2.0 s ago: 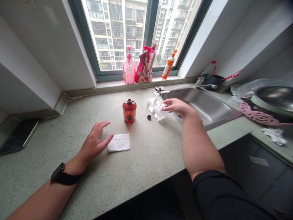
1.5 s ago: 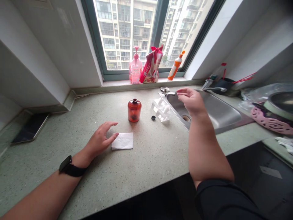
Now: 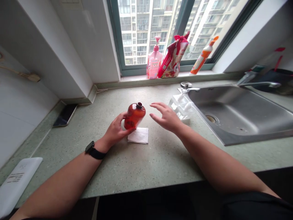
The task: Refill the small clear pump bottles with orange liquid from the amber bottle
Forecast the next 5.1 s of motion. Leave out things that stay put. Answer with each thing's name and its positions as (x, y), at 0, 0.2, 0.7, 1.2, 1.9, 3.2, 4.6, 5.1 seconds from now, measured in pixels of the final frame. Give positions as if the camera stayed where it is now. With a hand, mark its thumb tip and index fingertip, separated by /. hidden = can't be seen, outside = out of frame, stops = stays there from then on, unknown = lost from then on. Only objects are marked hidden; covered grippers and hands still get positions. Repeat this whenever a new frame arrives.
amber bottle: (135, 117) (133, 116) (133, 116) (135, 117) (137, 120) (138, 124) (138, 119) (143, 114)
small black bottle cap: hidden hidden hidden (155, 111) (150, 111) (152, 113) (152, 111) (155, 104)
left hand: (135, 129)/(131, 114) (134, 127)/(129, 114) (134, 128)/(129, 114) (135, 128)/(131, 114) (136, 130)/(133, 115) (132, 128)/(136, 121) (136, 129)/(133, 116) (137, 133)/(135, 114)
right hand: (151, 116)/(148, 107) (163, 116)/(160, 111) (163, 118)/(158, 119) (152, 114)/(153, 112) (150, 113)/(148, 106) (153, 116)/(150, 111) (153, 110)/(152, 114) (146, 119)/(147, 106)

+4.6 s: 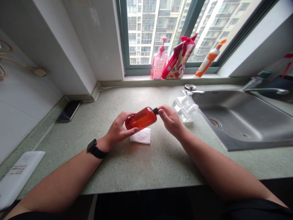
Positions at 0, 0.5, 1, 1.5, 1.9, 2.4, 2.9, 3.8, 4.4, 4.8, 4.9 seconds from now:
amber bottle: (141, 119) (147, 114) (171, 101) (169, 103) stops
small black bottle cap: (156, 111) (159, 105) (177, 93) (174, 94) stops
left hand: (139, 129)/(136, 115) (139, 132)/(138, 114) (135, 125)/(136, 115) (135, 126)/(136, 115) (135, 126)/(136, 115) (137, 136)/(136, 132) (138, 145)/(136, 134) (132, 126)/(133, 124) stops
right hand: (158, 111)/(155, 115) (149, 119)/(151, 106) (165, 103)/(176, 95) (166, 105)/(176, 95) (172, 101)/(180, 89) (146, 135)/(143, 135) (146, 137)/(143, 136) (147, 129)/(144, 130) (161, 110)/(160, 100) (169, 104)/(174, 90) (168, 105)/(172, 92)

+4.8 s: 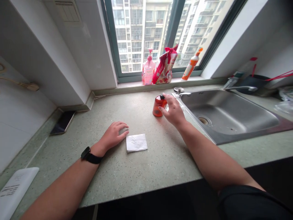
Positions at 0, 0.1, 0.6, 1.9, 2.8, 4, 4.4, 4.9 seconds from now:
amber bottle: (159, 106) (160, 106) (136, 123) (132, 126) (131, 126) (111, 117) stops
small black bottle cap: (162, 98) (163, 98) (144, 114) (143, 119) (144, 119) (154, 112) stops
left hand: (128, 132)/(129, 130) (128, 131)/(129, 130) (134, 137)/(129, 118) (132, 134)/(130, 120) (131, 133)/(130, 120) (115, 121)/(99, 106) (117, 125)/(115, 114) (123, 130)/(126, 127)
right hand: (160, 107)/(163, 95) (160, 108)/(162, 96) (142, 128)/(146, 113) (145, 122)/(144, 117) (145, 123)/(143, 120) (154, 115)/(153, 112) (154, 112)/(151, 106) (176, 109)/(182, 108)

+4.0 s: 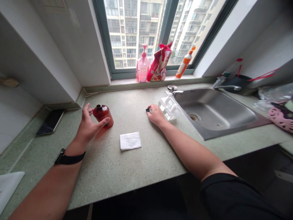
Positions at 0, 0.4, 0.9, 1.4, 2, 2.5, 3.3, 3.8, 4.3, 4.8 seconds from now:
small clear square bottle: (170, 111) (170, 111) (170, 111) (165, 114) (127, 131) (126, 129) (128, 127) stops
left hand: (108, 120)/(91, 104) (110, 124)/(107, 113) (116, 129)/(119, 126) (119, 130)/(122, 126) (132, 141)/(129, 120) (134, 137)/(127, 123) (132, 135)/(126, 120) stops
right hand: (148, 112)/(147, 109) (147, 110)/(145, 105) (169, 107)/(174, 106) (168, 111)/(169, 110) (135, 129)/(133, 126) (129, 130)/(132, 123) (129, 129)/(130, 124) (136, 120)/(138, 107) (137, 119)/(140, 107) (129, 128)/(132, 115)

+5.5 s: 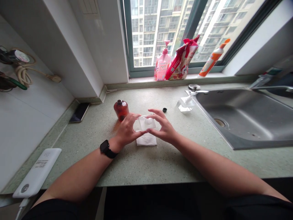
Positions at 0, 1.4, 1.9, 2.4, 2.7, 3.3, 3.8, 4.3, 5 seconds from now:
white pump head with tube: hidden (162, 114) (163, 115) (163, 114) (163, 114) (162, 114) (175, 105) (174, 112) (173, 112)
right hand: (146, 130)/(146, 120) (162, 117)/(159, 108) (162, 118)/(159, 114) (163, 117)/(161, 113) (163, 117)/(161, 113) (162, 117)/(160, 114) (174, 109)/(174, 105) (175, 116)/(177, 114) (173, 118)/(175, 113)

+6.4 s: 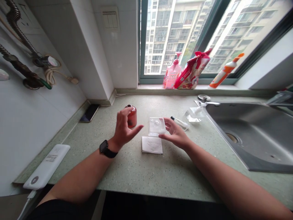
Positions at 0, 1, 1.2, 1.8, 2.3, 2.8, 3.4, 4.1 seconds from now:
amber bottle: (131, 117) (139, 123) (140, 123) (144, 125) (145, 125) (146, 126) (147, 125) (148, 124)
small clear square bottle: (157, 126) (166, 117) (166, 117) (166, 116) (167, 117) (168, 119) (168, 118) (169, 117)
left hand: (143, 127)/(133, 109) (145, 130)/(137, 115) (146, 131)/(138, 115) (145, 133)/(143, 116) (148, 132)/(145, 116) (149, 134)/(146, 117) (151, 133)/(146, 116) (153, 133)/(147, 115)
right hand: (158, 137)/(159, 122) (165, 126)/(170, 113) (165, 126)/(170, 113) (165, 127)/(170, 112) (167, 125)/(172, 110) (168, 126)/(170, 111) (171, 125)/(172, 109) (172, 123)/(174, 108)

